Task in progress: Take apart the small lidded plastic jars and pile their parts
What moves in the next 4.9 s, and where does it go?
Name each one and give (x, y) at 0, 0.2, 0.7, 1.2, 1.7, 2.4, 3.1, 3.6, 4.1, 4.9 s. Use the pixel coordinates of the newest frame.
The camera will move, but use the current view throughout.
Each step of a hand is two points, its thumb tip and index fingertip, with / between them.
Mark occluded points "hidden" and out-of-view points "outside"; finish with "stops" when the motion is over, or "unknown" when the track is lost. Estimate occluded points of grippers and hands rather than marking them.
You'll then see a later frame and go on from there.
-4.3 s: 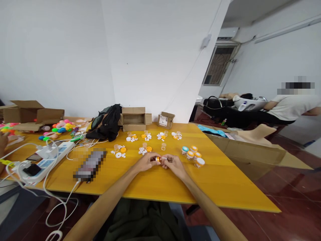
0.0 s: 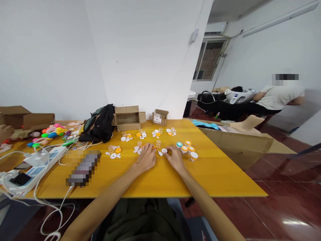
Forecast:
left hand: (153, 156)/(158, 152) (153, 156)/(159, 150) (158, 156)/(163, 158) (159, 156)/(161, 155) (160, 154)/(160, 154) (161, 153)/(159, 152) (161, 154)/(159, 151) (161, 155)/(160, 152) (159, 153)/(160, 151) (161, 151)/(161, 151)
right hand: (163, 152)/(164, 151) (163, 152)/(163, 151) (164, 150)/(163, 149) (158, 153)/(159, 154) (159, 153)/(158, 154) (158, 155)/(158, 155) (160, 152)/(160, 156) (161, 150)/(163, 160) (166, 147)/(164, 157) (161, 152)/(158, 153)

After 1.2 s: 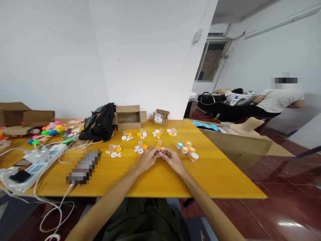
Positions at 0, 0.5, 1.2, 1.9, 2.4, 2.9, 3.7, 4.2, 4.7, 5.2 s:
right hand: (159, 153)/(159, 154) (159, 153)/(159, 154) (158, 155)/(158, 155) (160, 152)/(160, 156) (162, 150)/(163, 160) (166, 147)/(164, 156) (161, 152)/(158, 153) (161, 151)/(158, 154) (162, 150)/(164, 160) (163, 150)/(163, 160)

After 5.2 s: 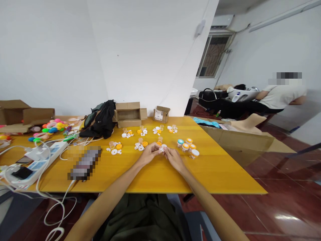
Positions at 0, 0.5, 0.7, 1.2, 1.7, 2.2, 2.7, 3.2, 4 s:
left hand: (164, 152)/(160, 150) (164, 153)/(160, 152) (163, 152)/(161, 151) (157, 151)/(162, 150) (161, 154)/(163, 152) (160, 153)/(164, 153) (159, 151)/(162, 148) (159, 151)/(161, 148) (161, 149)/(165, 144)
right hand: (163, 146)/(163, 157) (162, 147)/(163, 156) (164, 146)/(163, 156) (165, 149)/(164, 151) (166, 149)/(164, 149) (164, 148)/(160, 146) (162, 148)/(160, 145) (160, 148)/(157, 147) (161, 149)/(161, 146)

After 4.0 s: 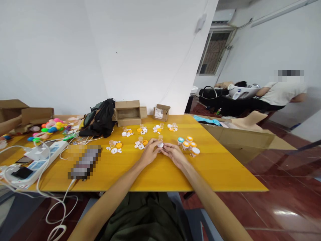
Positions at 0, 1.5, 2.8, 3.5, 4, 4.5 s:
white round lid insert: (160, 145) (158, 143) (157, 144) (161, 146) (164, 149) (163, 154)

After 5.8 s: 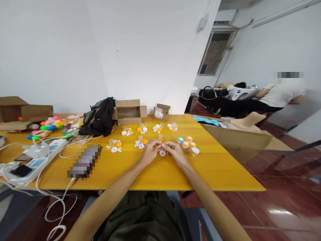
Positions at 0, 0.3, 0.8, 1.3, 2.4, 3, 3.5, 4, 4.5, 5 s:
left hand: (160, 145)/(163, 147) (159, 146)/(162, 147) (160, 147)/(161, 149) (158, 146)/(159, 148) (158, 148)/(162, 145) (172, 152)/(170, 141) (168, 144)/(167, 139) (167, 140)/(166, 135) (169, 140)/(166, 133) (163, 135)/(162, 135)
right hand: (161, 145)/(160, 148) (161, 146)/(161, 147) (161, 146)/(161, 147) (165, 142)/(165, 144) (166, 147)/(164, 149) (173, 140)/(170, 144) (174, 138)/(171, 141) (175, 138)/(172, 142) (186, 137)/(181, 139) (187, 139)/(184, 142)

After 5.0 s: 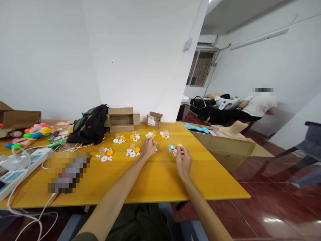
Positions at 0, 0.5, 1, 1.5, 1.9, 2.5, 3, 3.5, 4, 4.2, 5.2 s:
bunch of small lidded jars: (174, 150) (174, 150) (174, 150) (179, 152) (183, 153) (187, 157) (186, 159) stops
left hand: (155, 143)/(155, 143) (153, 144)/(155, 141) (157, 146)/(157, 138) (172, 159)/(176, 144) (178, 162)/(182, 148) (179, 169)/(183, 153) (162, 166)/(158, 154) (162, 166)/(159, 155) (153, 164)/(151, 155) (145, 159)/(150, 157) (145, 153)/(146, 157)
right hand: (178, 147)/(175, 150) (176, 149)/(173, 150) (173, 151)/(173, 149) (175, 156)/(174, 149) (178, 156)/(177, 150) (185, 161)/(183, 154) (184, 164)/(185, 153) (184, 173)/(189, 159) (185, 175)/(191, 166) stops

